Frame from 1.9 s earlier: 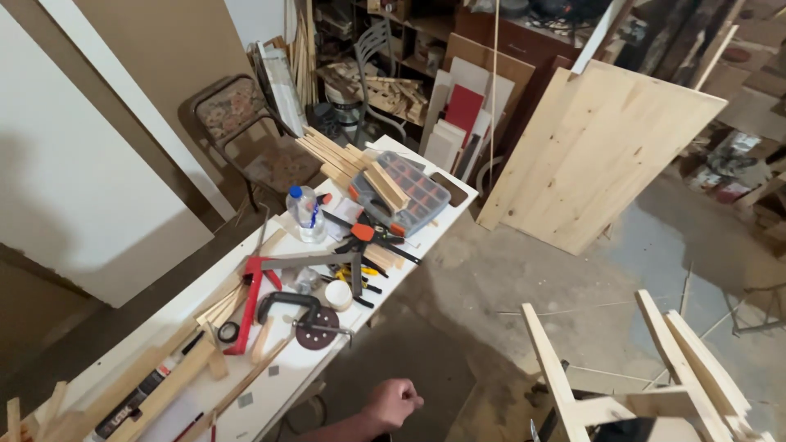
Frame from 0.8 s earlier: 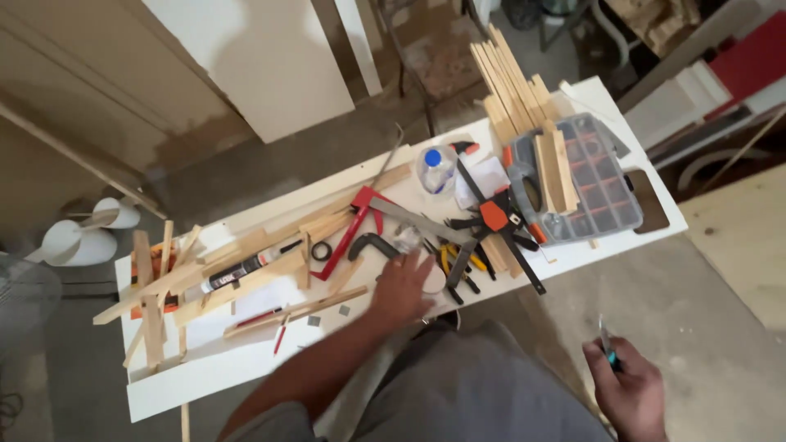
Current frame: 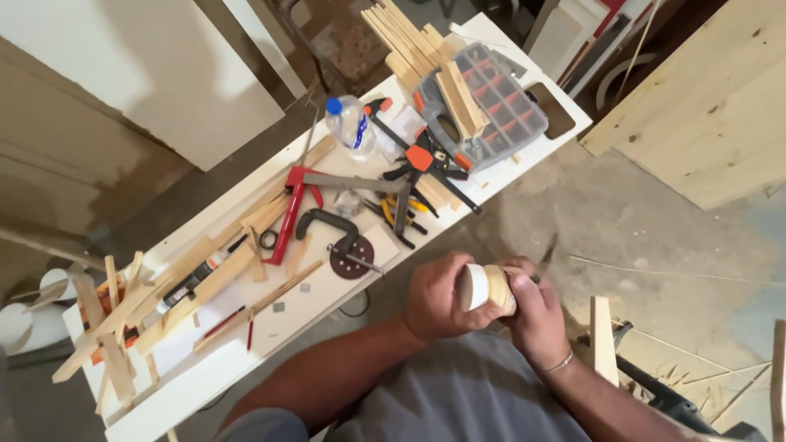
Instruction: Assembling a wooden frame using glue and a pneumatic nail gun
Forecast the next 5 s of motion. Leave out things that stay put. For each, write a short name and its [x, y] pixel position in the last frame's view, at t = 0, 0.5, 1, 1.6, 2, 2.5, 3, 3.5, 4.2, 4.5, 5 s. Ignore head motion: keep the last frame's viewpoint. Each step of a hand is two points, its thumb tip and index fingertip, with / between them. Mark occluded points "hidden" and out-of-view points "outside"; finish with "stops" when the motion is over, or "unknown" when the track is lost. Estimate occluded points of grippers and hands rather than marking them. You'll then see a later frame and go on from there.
small jar of yellow wood filler: [496, 290] [502, 368] [418, 424] outside outside outside outside outside outside outside outside
white round jar lid: [474, 287] [454, 361] [328, 291] [313, 292] [313, 292] [313, 292] hidden hidden hidden hidden hidden
knife with teal handle: [542, 265] [504, 336] [465, 408] outside outside outside outside outside outside outside outside
left hand: [500, 306]/[472, 267] [465, 385]/[466, 343] [336, 304]/[323, 278] outside outside outside outside outside outside outside outside
right hand: [516, 275]/[488, 278] [509, 394]/[522, 341] [455, 417]/[403, 392] outside outside outside outside outside outside outside outside

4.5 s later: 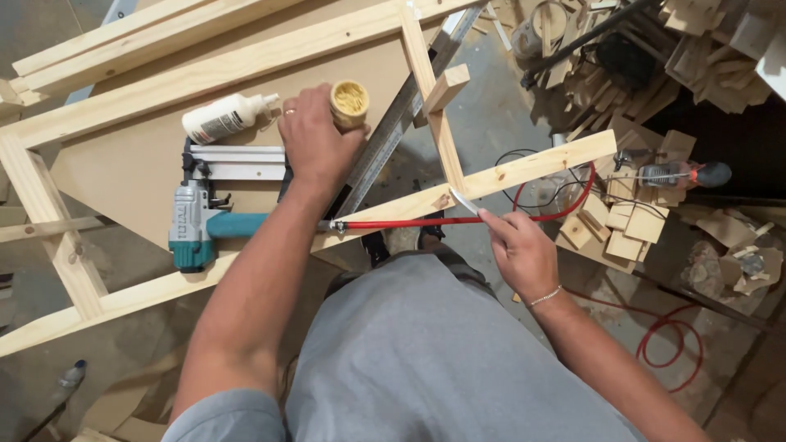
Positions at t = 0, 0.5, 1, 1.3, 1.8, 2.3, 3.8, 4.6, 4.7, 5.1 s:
small jar of yellow wood filler: [349, 104] [335, 97] stops
knife with teal handle: [476, 211] [476, 212] [474, 215] [477, 217] [473, 213] [477, 215] [476, 217] [483, 217] [489, 216] [493, 219]
left hand: [359, 133]/[332, 90] [359, 133]/[316, 116] [428, 222]/[408, 203] stops
right hand: [495, 232]/[482, 217] [494, 233]/[481, 217] [488, 235]/[477, 219] [493, 241]/[481, 222] [489, 234]/[476, 218] [494, 237]/[481, 222] [495, 234]/[480, 220] [499, 236]/[488, 224] [507, 235]/[495, 223] [509, 241]/[499, 227]

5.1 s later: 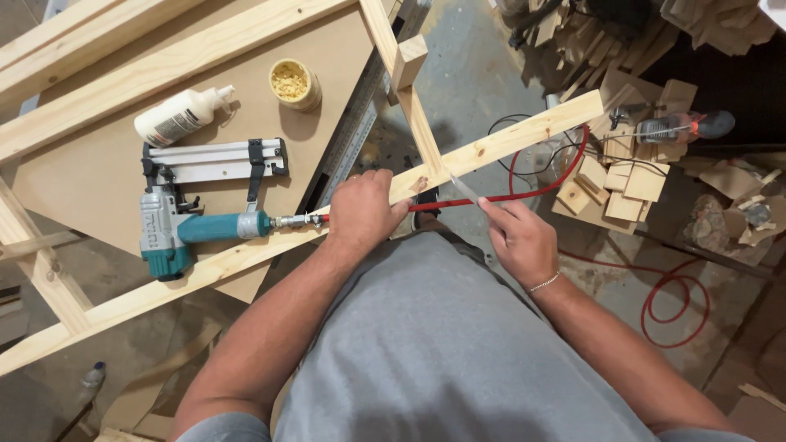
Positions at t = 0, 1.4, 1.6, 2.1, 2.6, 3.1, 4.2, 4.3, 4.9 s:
knife with teal handle: [475, 198] [474, 181] [469, 176] [481, 167] [471, 229] [469, 196] [458, 192] [464, 196] [455, 189]
right hand: [494, 219]/[482, 206] [494, 202]/[481, 191] [490, 196]/[476, 186] [503, 192]/[490, 174] [473, 227]/[464, 216] [485, 217]/[473, 194] [473, 219]/[458, 197] [479, 221]/[466, 195] [466, 220]/[455, 194]

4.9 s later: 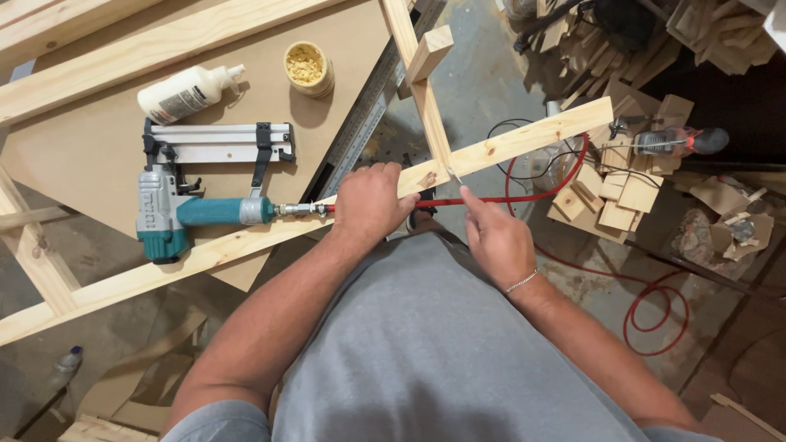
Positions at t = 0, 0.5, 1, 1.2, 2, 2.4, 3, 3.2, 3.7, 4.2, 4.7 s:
knife with teal handle: [463, 188] [454, 184] [455, 180] [454, 191] [474, 180] [477, 181] [471, 165] [470, 176] [459, 173] stops
right hand: [472, 219]/[463, 192] [467, 213]/[455, 189] [479, 198]/[461, 184] [479, 208]/[462, 194] [500, 197]/[479, 181] [502, 199]/[486, 188] [495, 185]/[477, 171] [494, 194]/[479, 183] [481, 190]/[462, 177] [481, 193]/[461, 183] [476, 191]/[457, 180]

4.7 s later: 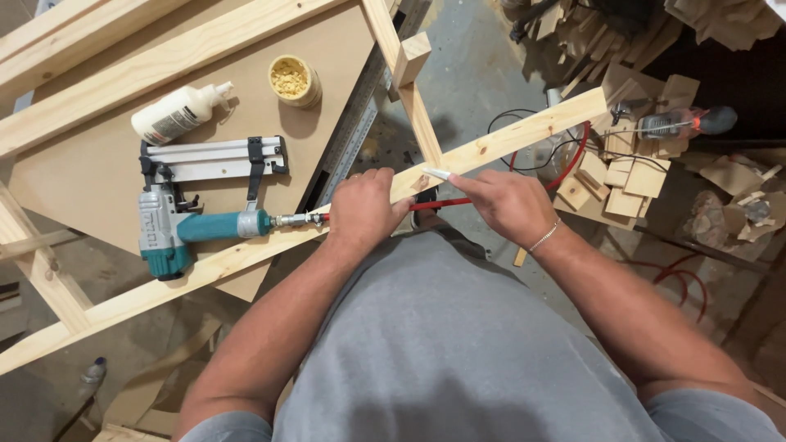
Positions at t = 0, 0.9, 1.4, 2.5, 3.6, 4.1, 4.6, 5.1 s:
knife with teal handle: [450, 177] [454, 183] [469, 164] [471, 175] [485, 151] [493, 46] outside outside
left hand: [409, 207]/[388, 183] [410, 204]/[388, 180] [410, 205]/[389, 181] [408, 207]/[389, 179] [395, 165]/[359, 128] [332, 94]/[257, 67] [414, 180]/[377, 153] [417, 192]/[378, 166]
right hand: [472, 191]/[452, 181] [481, 191]/[460, 186] [493, 179]/[476, 167] [496, 190]/[476, 175] [498, 168]/[487, 149] [492, 58]/[478, 39] outside outside

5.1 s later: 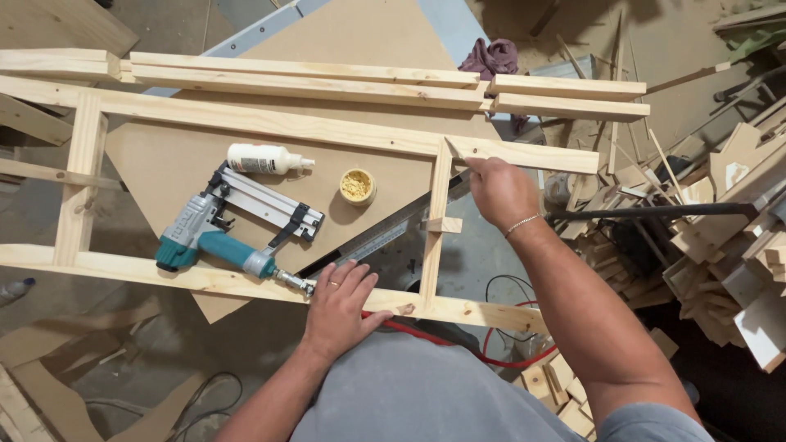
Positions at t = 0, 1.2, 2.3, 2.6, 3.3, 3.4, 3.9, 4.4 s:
small jar of yellow wood filler: [357, 187] [357, 187] [366, 185] [350, 236] [212, 290] [193, 290] [159, 283] [151, 283]
knife with teal handle: [462, 158] [484, 194] [503, 300] [443, 340] [204, 198] [141, 170] [95, 102] [92, 107]
left hand: [394, 312]/[375, 275] [379, 282]/[355, 243] [371, 209]/[343, 185] [350, 265]/[331, 226] [210, 313]/[172, 279] [187, 308]/[149, 277] [136, 301]/[115, 261] [126, 300]/[108, 258]
right hand: [475, 175]/[468, 164] [488, 186]/[485, 173] [504, 296]/[505, 276] [440, 325]/[439, 303] [206, 216]/[213, 200] [146, 187]/[153, 167] [98, 105]/[94, 98] [99, 110]/[100, 108]

